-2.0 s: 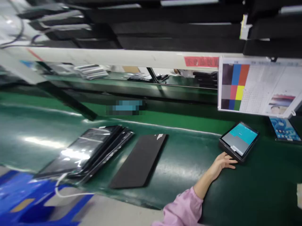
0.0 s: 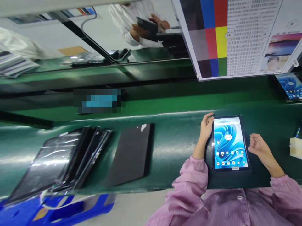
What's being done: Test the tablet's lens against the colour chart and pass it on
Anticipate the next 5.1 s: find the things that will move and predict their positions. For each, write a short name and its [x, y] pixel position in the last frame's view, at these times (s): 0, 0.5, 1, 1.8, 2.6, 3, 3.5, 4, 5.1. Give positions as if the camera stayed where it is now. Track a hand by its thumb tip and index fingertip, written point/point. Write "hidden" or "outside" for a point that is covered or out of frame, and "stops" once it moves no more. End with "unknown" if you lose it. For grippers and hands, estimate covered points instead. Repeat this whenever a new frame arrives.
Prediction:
black tablet with lit screen: [230, 143] [229, 143] [226, 141] [225, 139] [228, 143] [228, 143] [228, 143] [228, 143] [246, 131]
left hand: [214, 117]/[213, 114] [210, 115]/[212, 114] [205, 112]/[209, 111] [205, 111]/[208, 109] [203, 114]/[209, 111] [203, 115]/[208, 112] [202, 115]/[207, 112] [204, 117]/[210, 111] [236, 162]/[215, 138]
right hand: [248, 147]/[252, 140] [252, 144]/[266, 147] [252, 139]/[260, 142] [249, 138]/[253, 138] [250, 139]/[250, 131] [246, 136]/[247, 123] [241, 139]/[243, 124] [233, 140]/[238, 129] [250, 150]/[266, 122]

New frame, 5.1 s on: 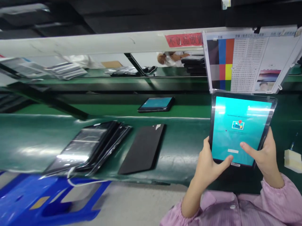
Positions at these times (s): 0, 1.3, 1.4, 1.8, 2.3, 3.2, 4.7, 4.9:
black tablet with lit screen: [240, 130] [240, 123] [240, 123] [239, 124] [241, 123] [238, 122] [235, 148] [235, 150]
left hand: [231, 155]/[216, 136] [227, 162]/[210, 146] [227, 162]/[211, 146] [228, 163]/[212, 149] [225, 161]/[207, 144] [229, 166]/[208, 143] [211, 152]/[220, 153] [211, 153]/[220, 153]
right hand: [240, 142]/[253, 124] [240, 147]/[257, 123] [241, 147]/[258, 123] [241, 147]/[258, 123] [242, 148]/[258, 126] [242, 147]/[258, 122] [245, 167]/[246, 146] [244, 165]/[246, 146]

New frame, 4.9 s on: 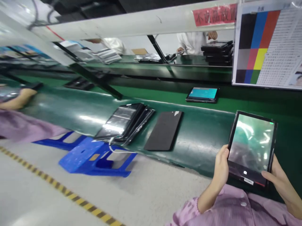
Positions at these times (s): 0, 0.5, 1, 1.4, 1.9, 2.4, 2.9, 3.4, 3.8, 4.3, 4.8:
black tablet with lit screen: [252, 148] [247, 147] [242, 152] stops
white foam block: outside outside outside [283, 155] [267, 153] [267, 153] [267, 154] [268, 153] [266, 154] [275, 156] [271, 152]
left hand: [227, 147]/[235, 148] [223, 146]/[230, 146] [227, 150]/[228, 149] [233, 160]/[226, 146] [237, 168]/[225, 144] [238, 167]/[226, 144] [239, 168]/[226, 144] [227, 150]/[225, 147] [227, 150]/[226, 147] [227, 151]/[226, 147] [236, 164]/[227, 146]
right hand: [261, 165]/[264, 146] [258, 158]/[260, 146] [301, 163]/outside [277, 162]/[291, 147] [263, 160]/[271, 152] [262, 160]/[270, 152] [262, 160]/[270, 152] [262, 159]/[267, 148] [253, 161]/[264, 145] [245, 156]/[255, 141] [270, 157]/[274, 145]

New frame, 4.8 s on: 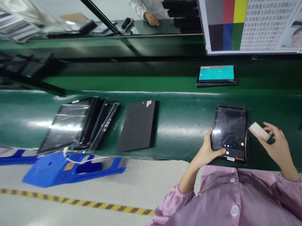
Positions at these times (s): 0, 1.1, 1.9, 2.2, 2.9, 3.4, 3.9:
black tablet with lit screen: [230, 134] [231, 133] [231, 133] [231, 133] [223, 131] [204, 93] [200, 75]
white foam block: [259, 132] [256, 134] [255, 135] [277, 130] [296, 132] stops
left hand: [225, 149]/[215, 132] [227, 151]/[214, 132] [226, 158]/[214, 129] [213, 134]/[210, 128] [236, 166]/[254, 149] [205, 125]/[203, 110] [209, 100]/[203, 91]
right hand: [258, 136]/[262, 124] [252, 139]/[257, 132] [252, 140]/[254, 133] [277, 134]/[281, 131] [261, 120]/[260, 115] [258, 104]/[258, 97] [259, 94]/[264, 87]

